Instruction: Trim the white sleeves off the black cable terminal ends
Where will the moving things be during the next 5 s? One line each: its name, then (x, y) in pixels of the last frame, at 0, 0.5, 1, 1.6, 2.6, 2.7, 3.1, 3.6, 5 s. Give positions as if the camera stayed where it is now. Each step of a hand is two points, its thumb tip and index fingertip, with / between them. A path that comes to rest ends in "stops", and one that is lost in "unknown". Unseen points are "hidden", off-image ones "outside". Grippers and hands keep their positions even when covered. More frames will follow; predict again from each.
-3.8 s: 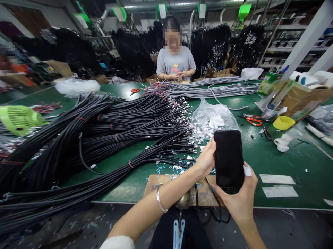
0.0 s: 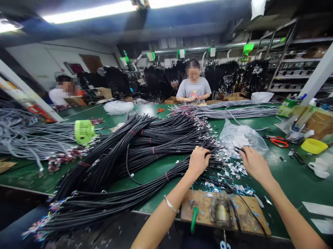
small black thread snips: (239, 150) (243, 151) (241, 158) (237, 162) (234, 164) (235, 164) stops
black cable with stripped end: hidden (173, 173) (178, 166) (176, 168) (177, 167) (177, 167) (177, 167) (176, 167) (172, 172)
left hand: (212, 156)/(213, 153) (222, 169)/(225, 170) (222, 163)/(225, 156) (223, 165)/(224, 165) (217, 158)/(219, 167) (217, 159)/(220, 167) (218, 160)/(220, 161) (217, 158)/(219, 170) (218, 157)/(216, 169)
right hand: (241, 153)/(241, 151) (241, 153)/(238, 149) (230, 157)/(230, 161) (227, 158)/(230, 168) (224, 163)/(220, 159) (224, 163)/(221, 161) (225, 163)/(220, 162) (227, 164)/(225, 161) (221, 161)/(224, 155)

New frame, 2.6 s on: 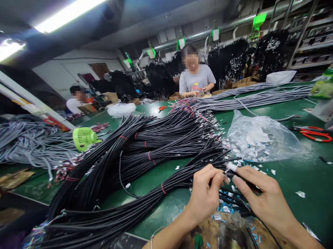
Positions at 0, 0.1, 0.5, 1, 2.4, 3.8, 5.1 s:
small black thread snips: (252, 185) (253, 186) (253, 186) (259, 187) (257, 188) (255, 178) (250, 212)
black cable with stripped end: (164, 187) (164, 188) (164, 187) (162, 188) (158, 195) (161, 192) (162, 192)
left hand: (223, 172)/(228, 185) (223, 173)/(229, 185) (225, 175)/(229, 176) (222, 173)/(226, 190) (224, 172)/(223, 187) (234, 179)/(237, 188) (229, 181)/(229, 202)
right hand: (235, 179)/(228, 173) (235, 179)/(229, 175) (235, 179)/(229, 176) (240, 182)/(235, 176) (231, 175)/(234, 165) (236, 174)/(235, 166) (256, 193)/(238, 187)

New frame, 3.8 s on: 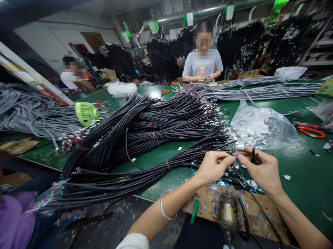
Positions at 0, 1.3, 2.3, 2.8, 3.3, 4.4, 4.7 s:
small black thread snips: (255, 158) (247, 182) (260, 167) (253, 164) (257, 169) (257, 169) (261, 164)
left hand: (236, 158)/(236, 166) (232, 159)/(229, 175) (235, 163)/(237, 166) (227, 155)/(227, 156) (230, 158)/(230, 158) (230, 157)/(231, 157) (233, 156)/(228, 171)
right hand: (238, 155)/(237, 149) (254, 170)/(238, 164) (243, 162)/(244, 169) (241, 162)/(239, 152) (240, 161)/(234, 158) (239, 162)/(233, 158) (243, 162)/(239, 155)

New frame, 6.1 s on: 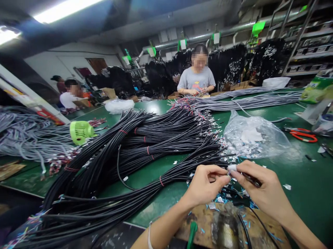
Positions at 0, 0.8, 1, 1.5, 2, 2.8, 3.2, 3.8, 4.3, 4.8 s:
small black thread snips: (252, 180) (248, 179) (253, 178) (251, 180) (252, 189) (247, 182) (247, 182) (251, 184) (253, 181) (264, 172)
left hand: (233, 178)/(232, 179) (222, 175)/(228, 184) (230, 179)/(229, 166) (223, 175)/(224, 180) (220, 172)/(223, 175) (218, 172)/(220, 175) (218, 172)/(221, 173) (219, 170)/(222, 186) (226, 179)/(226, 189) (228, 177)/(227, 186)
right hand: (234, 174)/(232, 176) (231, 174)/(228, 173) (232, 173)/(234, 179) (232, 173)/(234, 180) (234, 180)/(235, 184) (229, 175)/(222, 173) (230, 175)/(224, 171) (233, 176)/(229, 173) (231, 180)/(235, 193) (243, 164)/(244, 178)

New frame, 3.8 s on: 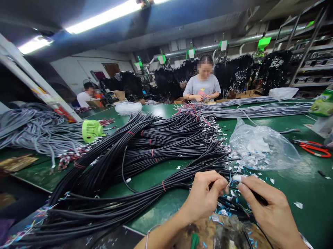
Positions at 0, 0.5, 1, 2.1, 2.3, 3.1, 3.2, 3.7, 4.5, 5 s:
small black thread snips: (259, 197) (262, 195) (273, 185) (308, 178) (253, 197) (255, 185) (258, 195) (257, 198) (258, 199) (261, 201)
left hand: (225, 179)/(228, 197) (232, 190)/(232, 201) (234, 188)/(233, 198) (231, 181)/(225, 201) (233, 184)/(227, 203) (225, 183)/(222, 190) (222, 181)/(220, 189) (221, 183)/(221, 190) (226, 185)/(223, 189) (226, 177)/(221, 202)
right hand: (240, 187)/(235, 184) (238, 192)/(242, 206) (251, 175)/(251, 191) (273, 166)/(278, 185) (239, 192)/(238, 194) (249, 179)/(246, 169) (243, 186)/(236, 175) (240, 188)/(233, 180) (241, 187)/(236, 181) (243, 188)/(239, 183)

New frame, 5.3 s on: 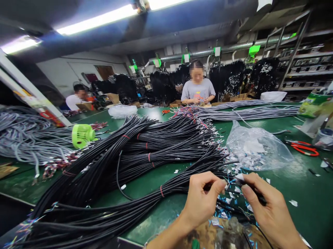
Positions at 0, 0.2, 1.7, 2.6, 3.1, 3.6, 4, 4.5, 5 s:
small black thread snips: (258, 194) (256, 197) (283, 172) (258, 205) (326, 184) (259, 195) (245, 198) (287, 177) (259, 197)
left hand: (224, 180)/(224, 196) (225, 181)/(225, 194) (231, 187)/(229, 197) (229, 188)/(228, 201) (230, 190)/(221, 195) (234, 191)/(233, 197) (232, 189)/(231, 205) (229, 190)/(229, 202) (232, 190)/(233, 197)
right hand: (242, 186)/(238, 182) (240, 188)/(236, 184) (265, 168)/(272, 186) (238, 201)/(239, 209) (281, 165)/(291, 186) (238, 189)/(241, 196) (242, 190)/(241, 188) (265, 171)/(266, 170) (244, 189)/(244, 193)

